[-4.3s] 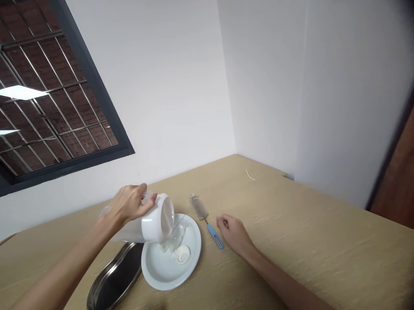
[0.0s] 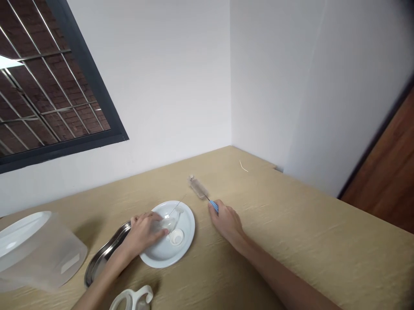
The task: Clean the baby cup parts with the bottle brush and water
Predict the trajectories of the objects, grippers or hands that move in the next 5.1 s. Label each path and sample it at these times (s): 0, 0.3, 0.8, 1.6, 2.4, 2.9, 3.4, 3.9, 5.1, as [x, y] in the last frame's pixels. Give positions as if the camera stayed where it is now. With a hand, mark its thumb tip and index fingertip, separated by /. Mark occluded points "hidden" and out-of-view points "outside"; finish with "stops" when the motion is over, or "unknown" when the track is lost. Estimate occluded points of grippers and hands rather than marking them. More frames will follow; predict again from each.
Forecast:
bottle brush with blue handle: [205, 195] [205, 192] [186, 209] hidden [182, 230] [179, 236] [180, 230] [177, 234] [181, 229]
small clear plastic cup cap: [168, 223] [160, 218] [140, 231] [141, 235] [138, 239] [130, 234] [129, 236] [133, 239] [139, 236]
left hand: [167, 228]/[163, 223] [160, 221]/[155, 214] [134, 241]/[128, 226] [130, 250]/[120, 232] [129, 250]/[127, 233] [108, 239]/[128, 239] [109, 240]/[125, 247] [111, 242]/[128, 243] [128, 251]/[121, 236]
right hand: [212, 205]/[214, 211] [211, 202]/[212, 205] [199, 219]/[198, 217] unknown

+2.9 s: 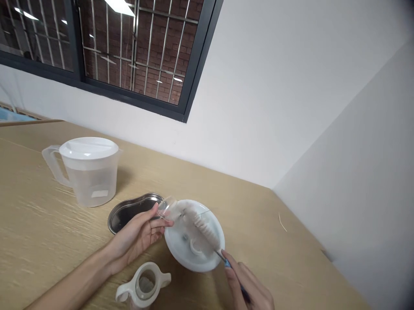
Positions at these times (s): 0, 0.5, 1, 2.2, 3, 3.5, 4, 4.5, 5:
bottle brush with blue handle: [215, 249] [218, 243] [216, 246] [218, 242] [218, 244] [222, 241] [224, 245] [215, 251] [216, 245]
small clear plastic cup cap: [167, 209] [167, 211] [170, 216] [171, 216] [169, 219] [172, 219] stops
left hand: [158, 203]/[170, 214] [157, 204]/[169, 221] [162, 209]/[170, 218] [166, 225]/[162, 206] [166, 228]/[160, 205] [166, 225]/[160, 203] [165, 221]/[161, 202] [165, 222]/[162, 205] [166, 224]/[163, 205]
right hand: [229, 272]/[223, 253] [230, 271]/[225, 252] [232, 273]/[227, 253] [233, 268]/[226, 254] [232, 270]/[225, 256] [235, 268]/[228, 254] [238, 271]/[231, 254] [236, 274]/[227, 256] [234, 272]/[225, 255]

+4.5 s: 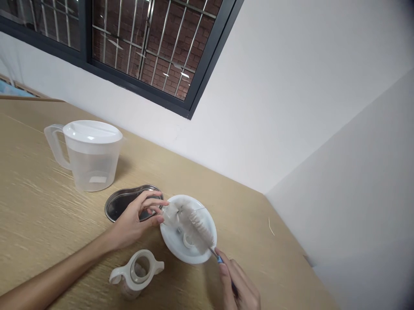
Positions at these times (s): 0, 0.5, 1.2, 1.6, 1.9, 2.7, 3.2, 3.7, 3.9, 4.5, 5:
bottle brush with blue handle: [208, 245] [209, 240] [218, 245] [216, 242] [214, 238] [214, 239] [214, 238] [215, 242] [209, 243] [213, 242] [208, 247]
small clear plastic cup cap: [169, 214] [169, 213] [168, 214] [165, 206] [166, 204] [165, 213] [169, 217] [164, 214] [165, 214] [164, 215] [168, 214]
left hand: [163, 213]/[160, 196] [164, 215]/[161, 196] [166, 222]/[168, 203] [165, 209]/[164, 202] [164, 205]/[163, 210] [166, 223]/[165, 205] [165, 228]/[165, 200] [164, 225]/[162, 197] [165, 227]/[164, 196] [164, 219]/[162, 197] [164, 214]/[169, 202]

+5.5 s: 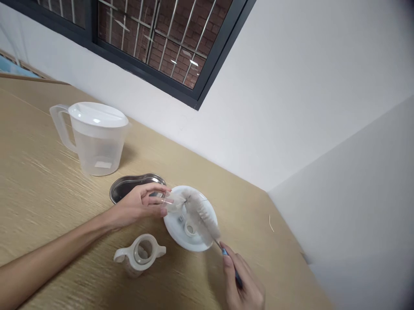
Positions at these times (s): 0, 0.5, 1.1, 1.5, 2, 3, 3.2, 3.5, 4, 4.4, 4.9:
bottle brush with blue handle: [212, 236] [213, 233] [217, 232] [215, 234] [204, 239] [195, 246] [195, 248] [193, 249] [197, 246] stops
small clear plastic cup cap: [171, 202] [166, 204] [170, 198] [164, 199] [163, 201] [165, 216] [166, 217] [165, 215] [164, 213] stops
left hand: [168, 210]/[171, 192] [167, 217]/[168, 197] [166, 196]/[172, 202] [170, 205]/[172, 198] [167, 209]/[165, 191] [165, 235]/[173, 209] [164, 238]/[174, 210] [165, 235]/[173, 210] [165, 231]/[172, 206] [169, 223]/[170, 205] [166, 228]/[170, 204]
right hand: [227, 260]/[221, 246] [227, 258]/[221, 245] [230, 259]/[225, 246] [227, 259]/[222, 245] [220, 263]/[215, 247] [212, 271]/[206, 252] [213, 270]/[206, 252] [213, 266]/[206, 251] [212, 267]/[215, 261] [208, 267]/[215, 255] [216, 267]/[213, 264]

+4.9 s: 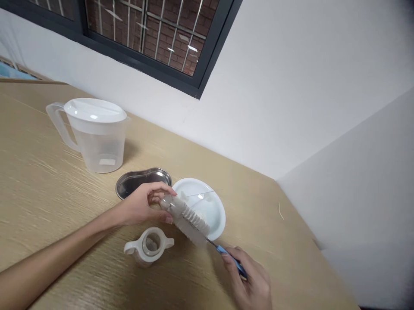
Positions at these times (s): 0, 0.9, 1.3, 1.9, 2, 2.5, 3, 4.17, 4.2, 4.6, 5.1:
bottle brush with blue handle: [204, 237] [205, 230] [205, 223] [204, 223] [204, 222] [206, 223] [204, 221] [202, 219] [202, 219] [202, 221] [201, 225]
small clear plastic cup cap: [170, 205] [168, 202] [165, 196] stops
left hand: [173, 221]/[175, 198] [170, 220]/[174, 198] [172, 204]/[172, 194] [172, 203]/[171, 193] [172, 204]/[171, 192] [172, 201]/[172, 193] [171, 198]/[171, 190] [171, 195]/[170, 189] [171, 195]/[170, 189] [171, 195]/[171, 190] [170, 200]/[171, 189]
right hand: [225, 257]/[222, 254] [232, 251]/[228, 253] [230, 251]/[235, 242] [231, 252]/[239, 241] [232, 251]/[237, 243] [233, 252]/[240, 241] [231, 253]/[237, 242] [232, 252]/[240, 240] [233, 252]/[239, 241] [232, 250]/[234, 242] [233, 251]/[233, 243]

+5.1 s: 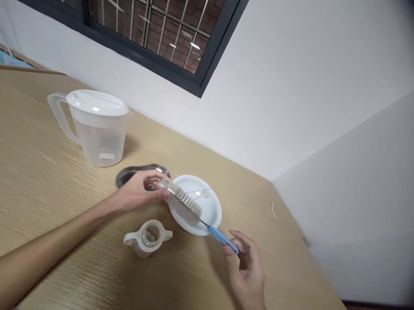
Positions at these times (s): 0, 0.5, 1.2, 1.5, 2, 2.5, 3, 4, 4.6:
bottle brush with blue handle: [199, 220] [201, 221] [207, 222] [221, 215] [243, 204] [208, 215] [208, 217] [206, 222] [205, 227]
left hand: [171, 194]/[171, 184] [171, 198]/[172, 186] [167, 198]/[172, 177] [164, 196]/[168, 173] [168, 198]/[165, 178] [171, 200]/[165, 182] [169, 199]/[165, 180] [171, 204]/[170, 182] [170, 210]/[171, 188]
right hand: [228, 244]/[228, 237] [233, 245]/[225, 256] [231, 242]/[228, 251] [243, 234]/[240, 247] [246, 232]/[238, 225] [225, 243]/[218, 228] [225, 246]/[220, 231] [223, 242]/[219, 239] [226, 245]/[221, 252]

